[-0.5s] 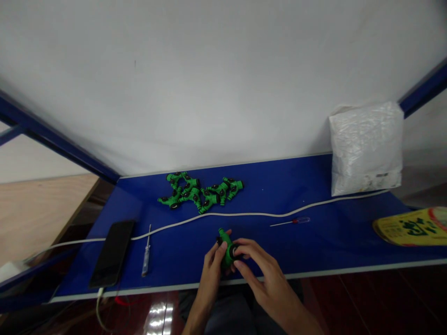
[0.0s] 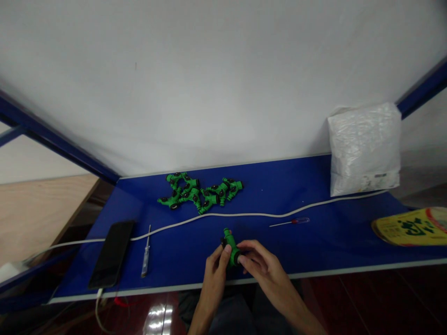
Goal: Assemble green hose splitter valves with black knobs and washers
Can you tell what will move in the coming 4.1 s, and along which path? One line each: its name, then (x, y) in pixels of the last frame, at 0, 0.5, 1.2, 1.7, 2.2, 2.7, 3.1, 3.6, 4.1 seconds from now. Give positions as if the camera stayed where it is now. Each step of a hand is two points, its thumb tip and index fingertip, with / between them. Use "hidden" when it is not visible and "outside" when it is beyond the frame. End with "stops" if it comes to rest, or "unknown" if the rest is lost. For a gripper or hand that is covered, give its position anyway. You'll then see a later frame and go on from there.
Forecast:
left hand: (228, 248)/(228, 245) (232, 248)/(236, 244) (229, 252)/(225, 237) (229, 255)/(212, 228) (226, 250)/(228, 235) (229, 251)/(234, 235) (232, 248)/(234, 235) (226, 249)/(231, 235) (241, 261)/(217, 227)
right hand: (239, 257)/(236, 251) (241, 261)/(241, 258) (241, 258)/(236, 257) (238, 256)/(233, 242) (235, 263)/(228, 245) (235, 260)/(230, 245) (235, 258)/(231, 244) (233, 260)/(230, 247) (240, 262)/(238, 243)

